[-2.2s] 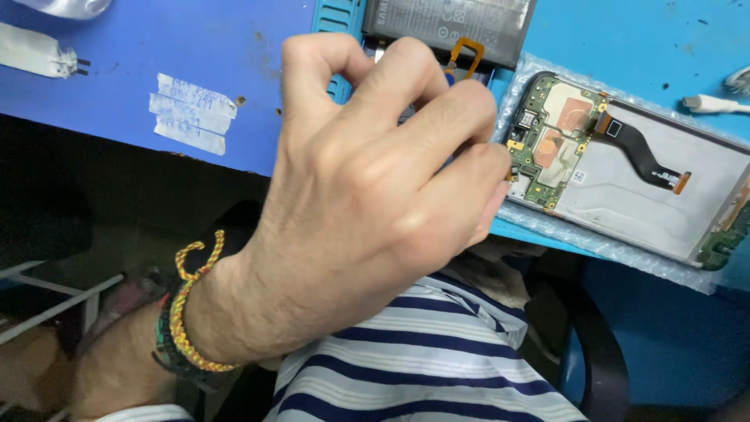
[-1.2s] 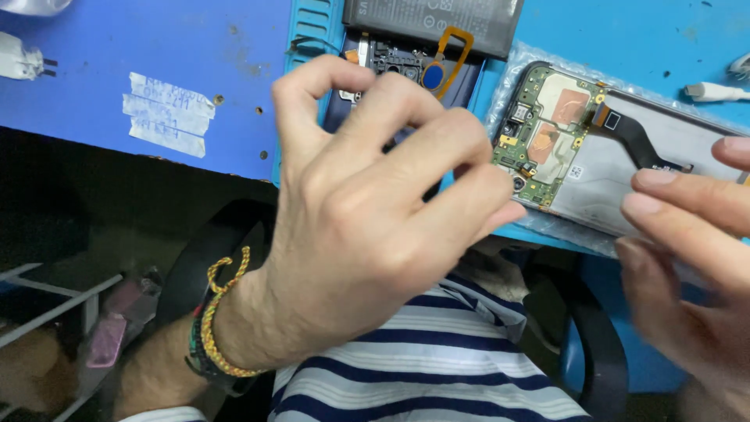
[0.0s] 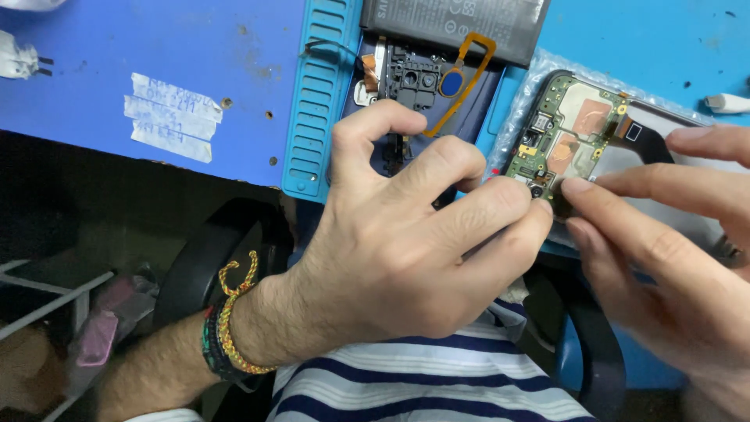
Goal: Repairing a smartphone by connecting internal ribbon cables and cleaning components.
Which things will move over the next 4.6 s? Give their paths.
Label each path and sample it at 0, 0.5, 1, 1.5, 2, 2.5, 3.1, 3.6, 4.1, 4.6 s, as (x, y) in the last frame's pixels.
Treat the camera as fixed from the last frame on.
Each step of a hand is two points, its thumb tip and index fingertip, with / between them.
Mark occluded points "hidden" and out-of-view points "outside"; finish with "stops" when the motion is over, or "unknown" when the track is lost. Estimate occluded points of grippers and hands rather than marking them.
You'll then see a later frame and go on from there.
left hand: (519, 208)/(522, 217) (505, 171)/(498, 193) (550, 152)/(538, 155) (554, 155)/(532, 170) (561, 187)/(523, 188) (583, 206)/(541, 194) (558, 192)/(526, 175) (554, 193)/(539, 167) (576, 153)/(547, 153) (572, 169)/(541, 170)
right hand: (585, 219)/(575, 185) (596, 191)/(577, 164) (609, 207)/(586, 180) (605, 222)/(574, 174) (604, 226)/(576, 178) (605, 230)/(577, 180) (614, 221)/(573, 172) (606, 220)/(574, 177) (605, 218)/(572, 174) (599, 218)/(573, 173)

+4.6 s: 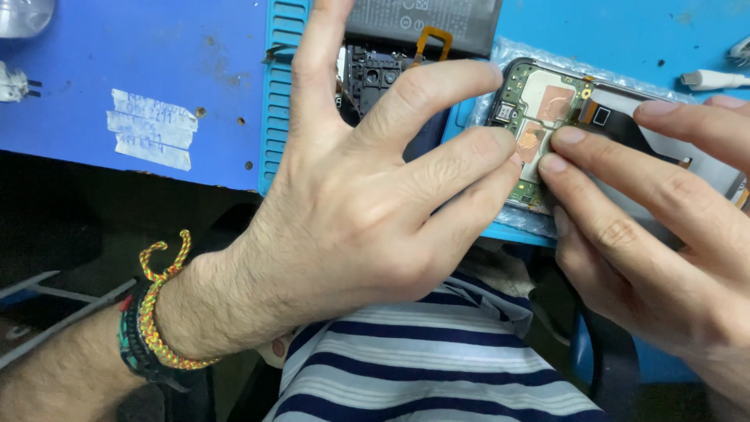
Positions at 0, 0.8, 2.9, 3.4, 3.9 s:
left hand: (518, 152)/(497, 155) (506, 186)/(510, 142) (430, 63)/(430, 79) (446, 21)/(449, 43) (161, 121)/(196, 129)

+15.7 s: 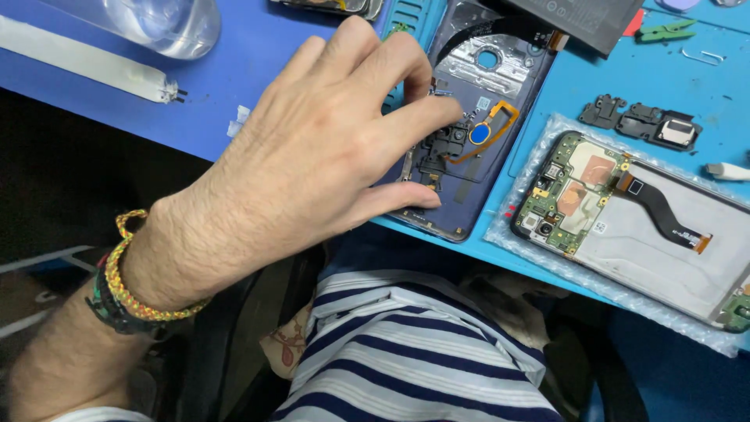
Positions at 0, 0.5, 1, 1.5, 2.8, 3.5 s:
black plastic motherboard cover: (446, 140) (441, 136) (459, 146) (441, 151) (445, 126) (455, 118)
left hand: (432, 208)/(445, 108) (452, 164)/(445, 122) (462, 159)/(454, 137) (448, 164)/(435, 146) (457, 116)/(468, 87) (576, 208)/(516, 215)

